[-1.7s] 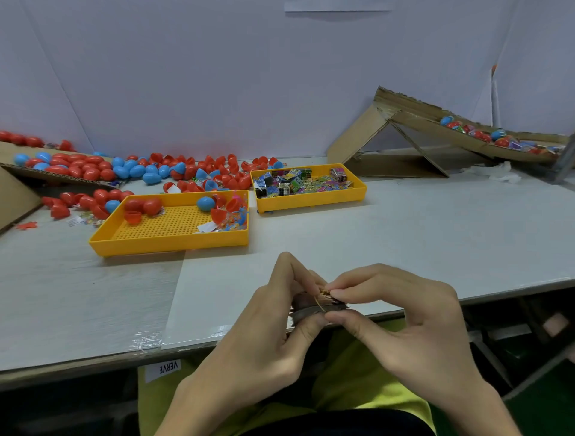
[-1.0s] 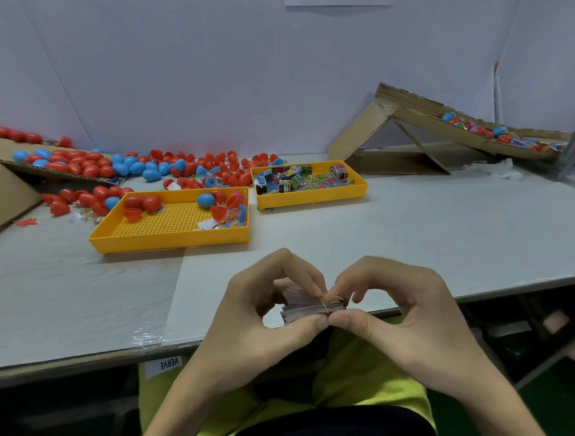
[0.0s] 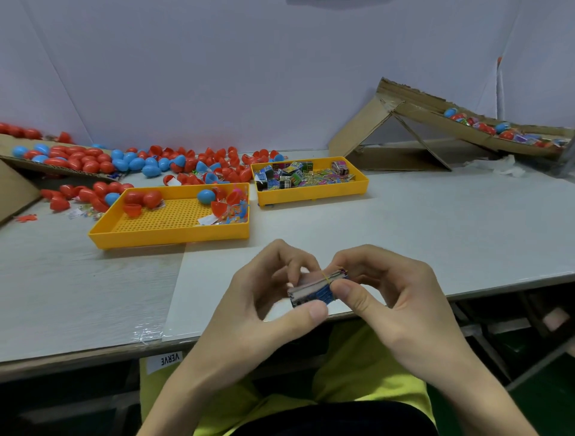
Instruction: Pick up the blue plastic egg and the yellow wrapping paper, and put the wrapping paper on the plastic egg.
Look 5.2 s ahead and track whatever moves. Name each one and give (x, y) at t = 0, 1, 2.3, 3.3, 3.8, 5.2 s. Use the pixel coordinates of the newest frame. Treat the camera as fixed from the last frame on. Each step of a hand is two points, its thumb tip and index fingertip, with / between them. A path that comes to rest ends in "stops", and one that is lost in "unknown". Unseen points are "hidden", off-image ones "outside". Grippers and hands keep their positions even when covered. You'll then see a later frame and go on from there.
rubber-banded stack of wrappers: (316, 288) (304, 308) (302, 290) (292, 278) (286, 290) (306, 269)
yellow wrapper: hidden hidden (346, 295) (329, 262) (323, 251) (323, 251)
left hand: (327, 302)/(304, 281) (337, 332)/(332, 278) (311, 301)/(304, 264) (305, 286)/(294, 264) (313, 292)/(311, 259) (310, 289)/(304, 265)
right hand: (327, 282)/(325, 270) (323, 309)/(316, 298) (368, 286)/(360, 288) (304, 280)/(296, 262) (305, 292)/(299, 278) (303, 293)/(292, 268)

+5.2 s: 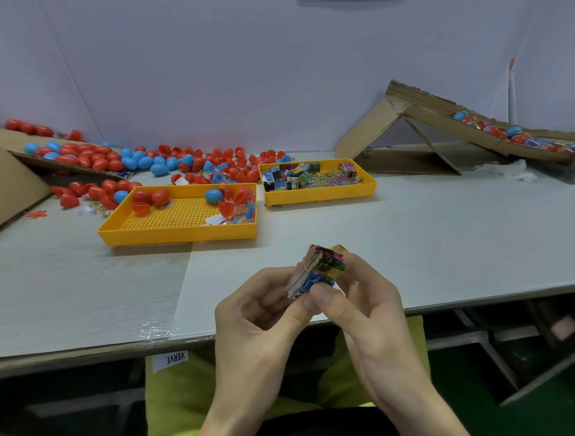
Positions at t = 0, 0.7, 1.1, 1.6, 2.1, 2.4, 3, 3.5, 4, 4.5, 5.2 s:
rubber-banded stack of wrappers: (316, 271) (321, 305) (324, 321) (319, 318) (314, 289) (310, 283) (300, 290) (295, 295) (296, 305) (293, 330) (282, 362)
left hand: (320, 292)/(314, 268) (321, 322)/(317, 296) (331, 345)/(323, 300) (331, 319)/(329, 303) (313, 298)/(296, 296) (310, 301)/(305, 299) (293, 304)/(290, 305) (271, 296)/(271, 297) (283, 313)/(275, 303) (313, 342)/(317, 302) (304, 364)/(290, 351)
right hand: (313, 296)/(302, 270) (339, 311)/(321, 271) (343, 319)/(339, 310) (334, 324)/(329, 312) (327, 303)/(328, 292) (317, 305)/(328, 284) (307, 312)/(318, 296) (307, 314)/(311, 302) (309, 320)/(305, 305) (314, 330)/(309, 319) (307, 356)/(301, 340)

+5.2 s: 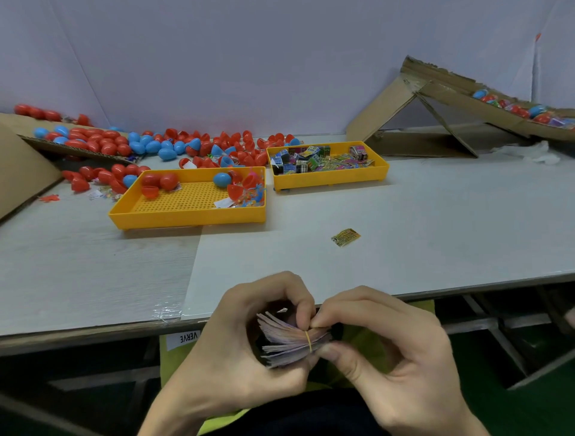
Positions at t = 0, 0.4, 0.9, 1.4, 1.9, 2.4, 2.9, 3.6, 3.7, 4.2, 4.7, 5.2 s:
rubber-banded stack of wrappers: (295, 341) (289, 350) (294, 344) (299, 319) (317, 292) (330, 293) (325, 318) (313, 325) (312, 324) (313, 323) (323, 322) (317, 264)
left hand: (317, 343)/(304, 329) (307, 349)/(284, 335) (320, 342)/(300, 333) (307, 335)/(311, 312) (322, 311)/(323, 288) (325, 309)/(340, 287) (355, 343)/(333, 306) (317, 344)/(308, 316) (314, 343)/(307, 315) (314, 343)/(305, 317) (291, 339)/(293, 306) (315, 272)/(310, 250)
right hand: (320, 335)/(314, 319) (318, 339)/(310, 326) (322, 330)/(315, 318) (321, 314)/(316, 305) (335, 289)/(328, 278) (349, 297)/(343, 281) (339, 321)/(334, 310) (327, 329)/(319, 312) (326, 330)/(322, 313) (327, 327)/(322, 310) (343, 321)/(336, 309) (329, 283)/(323, 257)

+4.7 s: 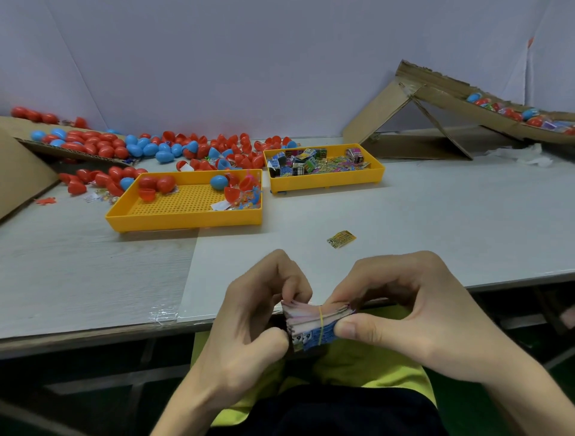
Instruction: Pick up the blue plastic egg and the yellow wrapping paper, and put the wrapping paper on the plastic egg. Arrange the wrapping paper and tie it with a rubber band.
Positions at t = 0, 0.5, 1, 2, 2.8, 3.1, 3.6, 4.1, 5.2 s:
rubber-banded stack of wrappers: (316, 324) (310, 264) (292, 234) (293, 238) (291, 234) (288, 237) stops
blue wrapper sleeve: hidden hidden (291, 233) (296, 239) (324, 215) (310, 221) (308, 217) (294, 199) (299, 216)
left hand: (284, 341)/(287, 308) (309, 274)/(304, 253) (298, 245)/(298, 219) (299, 244)/(299, 230) (305, 239)/(300, 219) (300, 208)/(308, 221) (297, 216)/(296, 220) (287, 200)/(284, 205) (290, 204)/(300, 207)
right hand: (336, 323)/(329, 311) (324, 286)/(317, 260) (318, 241)/(301, 234) (320, 244)/(310, 244) (337, 214)/(332, 212) (326, 218)/(321, 213) (314, 225)/(313, 212) (295, 198)/(302, 193) (294, 218)/(295, 214)

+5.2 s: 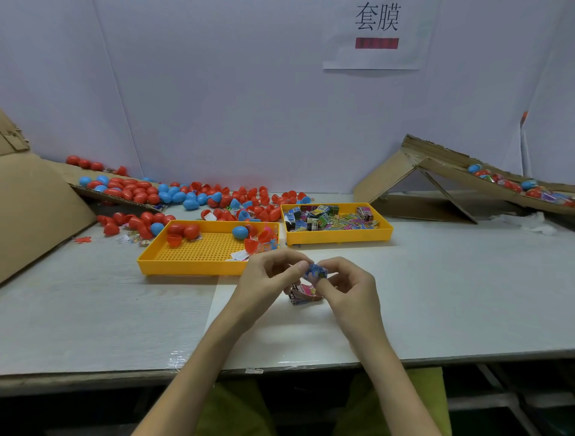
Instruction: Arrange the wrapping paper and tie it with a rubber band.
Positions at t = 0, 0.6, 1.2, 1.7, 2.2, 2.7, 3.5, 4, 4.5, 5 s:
left hand: (307, 261)/(315, 265) (304, 261)/(313, 268) (309, 269)/(310, 270) (307, 266)/(309, 259) (301, 262)/(308, 265) (306, 258)/(304, 280) (321, 285)/(319, 269) (305, 279)/(314, 260) (302, 274)/(308, 257) (303, 275)/(308, 261)
right hand: (309, 273)/(311, 270) (307, 269)/(310, 269) (323, 256)/(311, 281) (319, 265)/(311, 261) (317, 269)/(316, 273) (307, 276)/(303, 264) (314, 274)/(321, 279) (303, 279)/(313, 274) (299, 282)/(307, 277) (314, 272)/(313, 280)

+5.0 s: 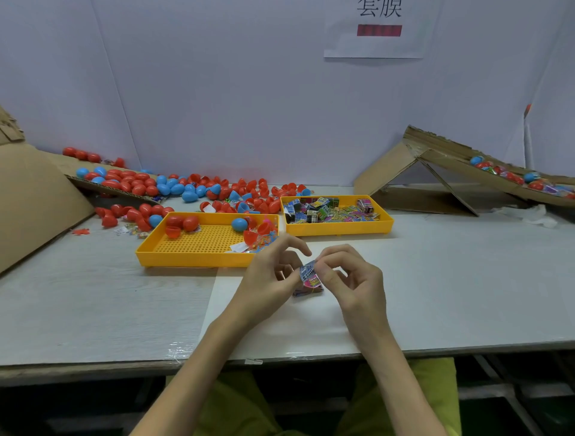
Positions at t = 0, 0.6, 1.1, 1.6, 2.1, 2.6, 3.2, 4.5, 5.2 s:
blue wrapper sleeve: (309, 271) (307, 270) (308, 267) (313, 253) (329, 254) (322, 261) (319, 264) (323, 269) (320, 272)
blue plastic egg: (239, 225) (239, 225) (239, 225) (239, 216) (296, 251) (300, 266) (301, 269) (312, 270) (311, 275)
left hand: (303, 267)/(308, 253) (307, 264)/(307, 259) (238, 214)/(250, 208) (249, 216)/(239, 209) (289, 257)/(300, 239) (286, 254)/(301, 249) (288, 256)/(300, 261) (314, 270)/(309, 264) (315, 277)/(309, 259)
right hand: (314, 263)/(313, 271) (312, 268)/(310, 268) (314, 261)/(313, 258) (321, 260)/(319, 241) (341, 265)/(331, 251) (338, 268)/(324, 255) (326, 268)/(322, 259) (330, 267)/(322, 269) (328, 268)/(320, 271)

